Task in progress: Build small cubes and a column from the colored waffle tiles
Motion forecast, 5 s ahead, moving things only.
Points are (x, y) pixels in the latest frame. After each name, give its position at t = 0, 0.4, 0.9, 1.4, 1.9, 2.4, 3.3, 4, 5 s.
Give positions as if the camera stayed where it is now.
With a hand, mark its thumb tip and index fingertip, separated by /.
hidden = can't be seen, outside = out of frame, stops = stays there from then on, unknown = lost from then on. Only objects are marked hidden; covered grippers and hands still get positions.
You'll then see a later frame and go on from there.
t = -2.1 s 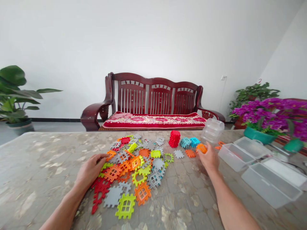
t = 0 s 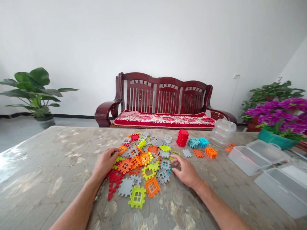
blue triangular waffle tile: (169, 171) (166, 171) (169, 168) (173, 166) (180, 165) (177, 165) (200, 144) (204, 140) (204, 140)
right hand: (175, 170)/(170, 157) (170, 175)/(164, 155) (177, 169)/(168, 157) (177, 169)/(170, 157) (186, 169)/(181, 156) (190, 168)/(182, 158) (201, 151)/(199, 143) (209, 140)/(209, 135) (152, 152)/(152, 147)

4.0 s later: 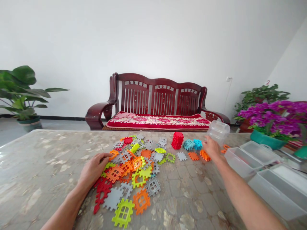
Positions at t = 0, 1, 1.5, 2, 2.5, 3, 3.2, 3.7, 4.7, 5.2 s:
solid orange waffle tile: (146, 154) (146, 153) (160, 152) (169, 164) (165, 166) (169, 167) (171, 167) (174, 165) (183, 156) (195, 154)
solid orange waffle tile: hidden hidden (153, 157) (159, 165) (155, 164) (161, 167) (165, 168) (165, 173) stops
right hand: (204, 142)/(204, 137) (146, 157)/(146, 151) (165, 151)/(160, 150) (176, 169)/(166, 157) (167, 172)/(163, 160) (173, 164)/(164, 164) (174, 163)/(167, 166) (178, 165)/(169, 164) (182, 158)/(182, 150) (192, 155)/(198, 149)

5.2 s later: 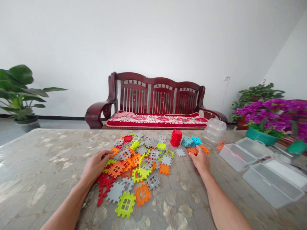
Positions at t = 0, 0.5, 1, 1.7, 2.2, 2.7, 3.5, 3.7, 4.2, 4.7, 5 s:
solid orange waffle tile: (165, 169) (165, 169) (165, 169) (164, 168) (176, 167) (206, 147) (203, 149) stops
right hand: (190, 152)/(196, 146) (190, 152)/(194, 146) (177, 158)/(176, 160) (165, 176)/(163, 161) (178, 171)/(173, 162) (206, 148)/(209, 143) (201, 148)/(206, 143) (190, 148)/(190, 145) (165, 162)/(163, 152) (166, 160)/(163, 155) (165, 160)/(163, 155)

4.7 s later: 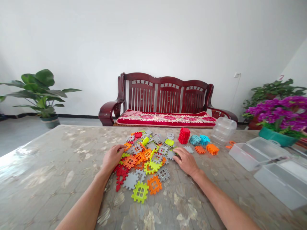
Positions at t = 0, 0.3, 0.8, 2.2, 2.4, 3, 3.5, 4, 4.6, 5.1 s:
orange window waffle tile: hidden hidden hidden (173, 151) (173, 152) (173, 153) (204, 143) (212, 146) stops
right hand: (174, 156)/(172, 151) (174, 156)/(171, 151) (166, 161)/(163, 157) (171, 154)/(172, 145) (171, 155)/(172, 145) (172, 156)/(173, 145) (201, 144)/(205, 137) (211, 147)/(219, 141) (210, 148)/(218, 144) (183, 150)/(180, 148)

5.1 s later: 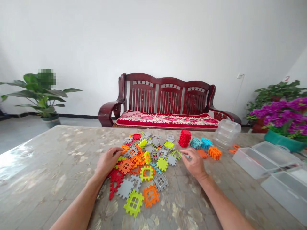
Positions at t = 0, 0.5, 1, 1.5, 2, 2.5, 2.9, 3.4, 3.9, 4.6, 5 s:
orange window waffle tile: (151, 195) (151, 195) (158, 167) (171, 157) (170, 157) (215, 147) (216, 150) stops
orange window waffle tile: hidden hidden hidden hidden hidden hidden hidden hidden (134, 161) (134, 161) (140, 155)
right hand: (184, 154)/(181, 152) (154, 213)/(148, 188) (163, 165)/(160, 167) (171, 159)/(171, 151) (172, 162)/(170, 150) (213, 148)/(217, 144) (218, 153)/(220, 147) (215, 151)/(220, 146) (175, 154)/(173, 151) (144, 163)/(136, 161) (146, 156)/(141, 155)

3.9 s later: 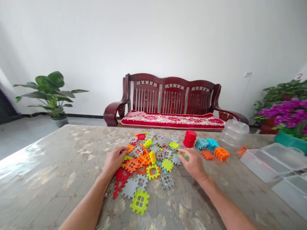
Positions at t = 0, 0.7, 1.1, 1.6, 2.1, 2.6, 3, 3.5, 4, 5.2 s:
orange window waffle tile: (140, 161) (140, 161) (145, 155) (175, 154) (175, 156) (191, 143) (226, 150) (222, 151) hidden (223, 151)
orange window waffle tile: hidden hidden (144, 148) (177, 146) (180, 148) stops
right hand: (181, 154)/(178, 151) (149, 163)/(142, 161) (151, 156)/(146, 154) (178, 153)/(177, 149) (176, 161)/(175, 148) (190, 146)/(191, 140) (225, 151)/(230, 148) (223, 152)/(226, 148) (209, 146)/(208, 144) (186, 151)/(186, 143)

